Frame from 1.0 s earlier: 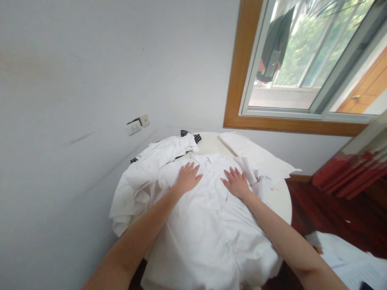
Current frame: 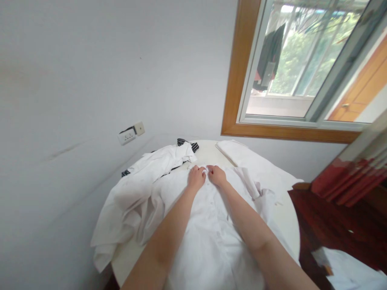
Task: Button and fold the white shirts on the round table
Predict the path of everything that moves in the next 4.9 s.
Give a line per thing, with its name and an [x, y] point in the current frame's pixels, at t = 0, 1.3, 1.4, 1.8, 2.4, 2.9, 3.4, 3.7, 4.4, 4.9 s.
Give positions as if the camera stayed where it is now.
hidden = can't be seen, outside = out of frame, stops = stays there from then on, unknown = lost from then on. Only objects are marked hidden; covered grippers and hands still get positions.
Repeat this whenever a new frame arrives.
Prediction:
white button-up shirt: [213, 235] [214, 227] stops

